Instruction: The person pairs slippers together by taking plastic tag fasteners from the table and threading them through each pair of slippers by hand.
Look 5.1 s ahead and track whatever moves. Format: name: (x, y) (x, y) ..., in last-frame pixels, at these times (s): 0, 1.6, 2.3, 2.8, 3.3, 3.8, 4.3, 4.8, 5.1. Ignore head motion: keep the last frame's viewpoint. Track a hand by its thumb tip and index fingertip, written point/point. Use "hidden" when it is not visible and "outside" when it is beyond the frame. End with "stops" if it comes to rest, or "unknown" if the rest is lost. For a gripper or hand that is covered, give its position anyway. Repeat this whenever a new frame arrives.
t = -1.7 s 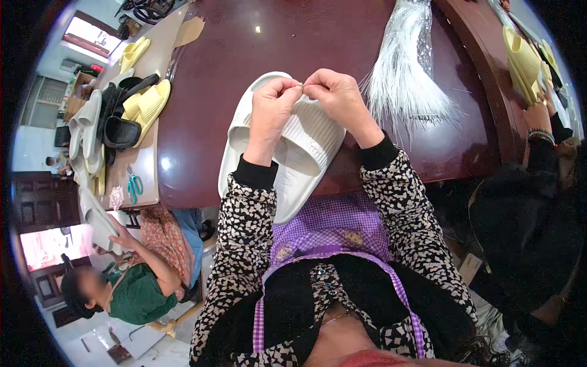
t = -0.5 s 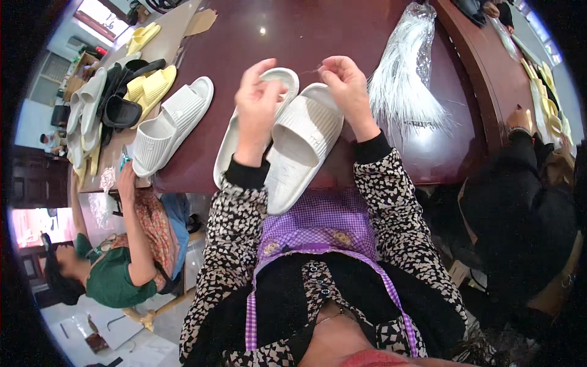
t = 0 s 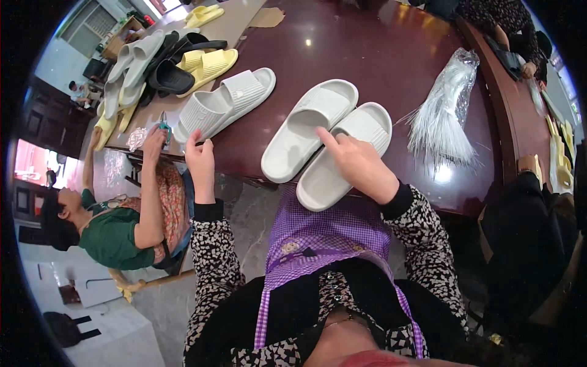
light gray ribbed slipper: (307, 128) (513, 83) hidden hidden hidden hidden hidden hidden hidden
light gray ribbed slipper: (341, 160) (524, 126) hidden hidden hidden hidden hidden hidden hidden
light gray ribbed slipper: (204, 116) (252, 114) (263, 110) stops
light gray ribbed slipper: (244, 92) (307, 92) (311, 114) stops
thin plastic tag fastener: hidden hidden hidden hidden (367, 117) (351, 114) (335, 126) (216, 143) (216, 157)
left hand: (205, 139)/(199, 129) (217, 138)/(226, 129) (229, 92)/(234, 84) (248, 122)/(248, 110) (271, 127)/(271, 117) (345, 121)/(343, 120) (274, 147)/(276, 156) (177, 170)/(176, 173) (190, 170)/(191, 174)
right hand: (339, 153)/(325, 133) (341, 91)/(338, 90) (377, 85)/(379, 77) (383, 107)/(377, 101) (383, 112)/(381, 111) (365, 117)/(362, 114) (388, 107)/(394, 88) (395, 101)/(399, 84) (290, 131)/(278, 117)

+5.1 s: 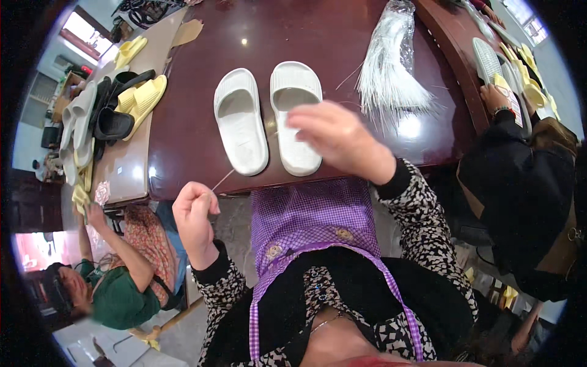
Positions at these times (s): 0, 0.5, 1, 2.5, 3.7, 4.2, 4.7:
thin plastic tag fastener: (229, 174) (278, 94) (332, 148) (328, 129) (360, 137) (363, 141) (367, 138)
left hand: (206, 195)/(209, 199) (232, 142)/(236, 124) (290, 170)/(290, 164) (240, 195)/(238, 189) unknown
right hand: (304, 131)/(294, 122) (306, 113)/(294, 108) (346, 111)/(329, 111) (334, 135)/(330, 127) (362, 93)/(356, 91) (372, 105)/(367, 102) (375, 107)/(371, 105)

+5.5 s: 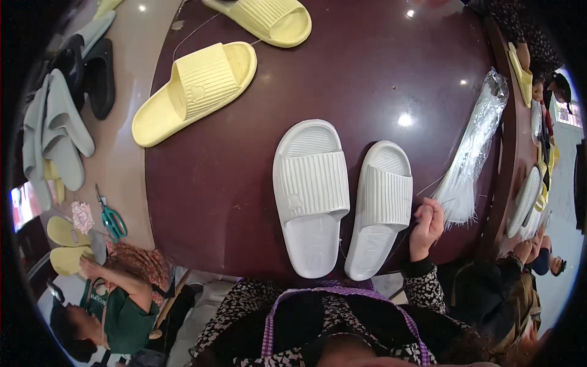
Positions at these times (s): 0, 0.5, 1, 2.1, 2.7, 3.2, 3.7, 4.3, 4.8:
thin plastic tag fastener: (405, 235) (403, 231) (391, 238) (452, 238) (397, 301) (371, 244) (361, 236) (354, 238) (347, 228)
right hand: (427, 206)/(424, 199) (421, 201)/(420, 191) (407, 202)/(414, 192) (434, 255)/(444, 241) (419, 274)/(423, 271) (388, 223)/(394, 218) (380, 215)/(390, 201) (369, 207)/(368, 195) (376, 206)/(379, 196)

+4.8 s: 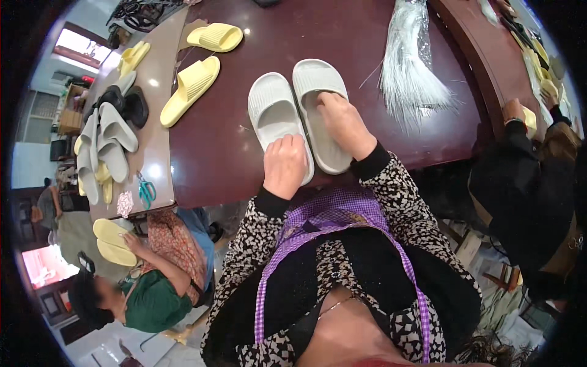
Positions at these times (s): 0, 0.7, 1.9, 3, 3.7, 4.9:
thin plastic tag fastener: (307, 133) (310, 117) (268, 83) (310, 67) (300, 64) (298, 63)
left hand: (299, 143)/(298, 145) (310, 134)/(307, 135) (291, 115)/(292, 109) (311, 77)/(312, 72) (292, 66)/(294, 66) (292, 68)/(294, 68)
right hand: (324, 107)/(322, 99) (328, 55)/(332, 53) (260, 75)/(258, 72) (317, 65)/(315, 64) (313, 66)/(312, 65) (311, 65)/(309, 66)

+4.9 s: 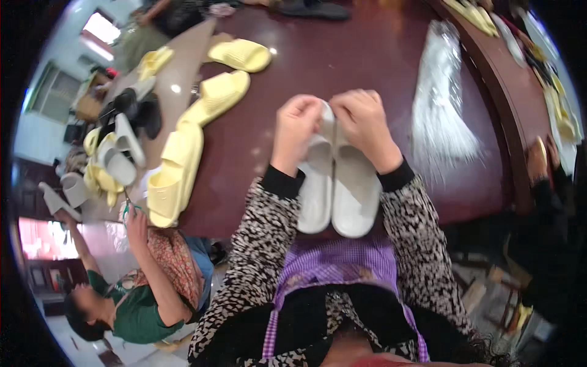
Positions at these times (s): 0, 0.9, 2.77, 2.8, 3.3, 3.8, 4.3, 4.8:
light gray ribbed slipper: (316, 174) (316, 174) (340, 155) (350, 150) (454, 124) (535, 108) hidden hidden
light gray ribbed slipper: (355, 182) (355, 182) (393, 117) (404, 108) (490, 112) (553, 125) hidden hidden
yellow ribbed slipper: (167, 191) (167, 191) (176, 195) (176, 194) (224, 163) (262, 183) (241, 194) (292, 140)
yellow ribbed slipper: (183, 147) (183, 147) (193, 147) (193, 143) (278, 107) (333, 153) (351, 171) (348, 140)
thin plastic tag fastener: (327, 102) (337, 112) hidden hidden hidden hidden hidden hidden
left hand: (319, 106)/(322, 106) (334, 114)/(336, 116) (169, 221)/(171, 211) (168, 222)/(171, 212) (203, 196)/(206, 181) (231, 199)/(234, 185) (187, 183)/(195, 172) (250, 129)/(244, 115)
right hand: (340, 106)/(338, 107) (346, 112)/(345, 114) (364, 125)/(355, 108) (373, 120)/(362, 102) (524, 74)/(533, 62) (371, 145)/(366, 131) (398, 141)/(388, 128) (400, 101)/(394, 91)

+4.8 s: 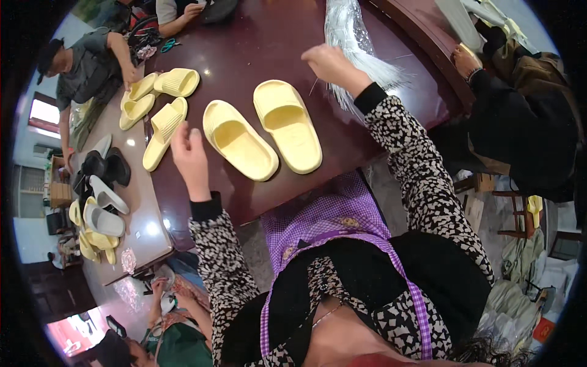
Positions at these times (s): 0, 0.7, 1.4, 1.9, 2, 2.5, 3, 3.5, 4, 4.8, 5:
thin plastic tag fastener: hidden (299, 94) (304, 94) (257, 115) (241, 121) (269, 113) (296, 99) (286, 130) (277, 112) (280, 111) (274, 119)
left hand: (193, 131)/(185, 122) (303, 158)/(295, 139) (303, 105)/(305, 98) (241, 119)/(245, 115) (223, 127)/(226, 124) (262, 119)/(267, 116) (267, 130)/(264, 126) (273, 152)/(272, 151) (255, 129)/(254, 129) (266, 127)/(264, 127) (259, 129)/(257, 128)
right hand: (309, 59)/(302, 53) (312, 83)/(310, 82) (308, 94)/(301, 83) (338, 77)/(332, 60) (342, 74)/(337, 59) (275, 102)/(269, 98) (353, 23)/(341, 23) (297, 104)/(297, 103) (294, 93)/(292, 88) (268, 80)/(275, 72) (253, 71)/(259, 68)

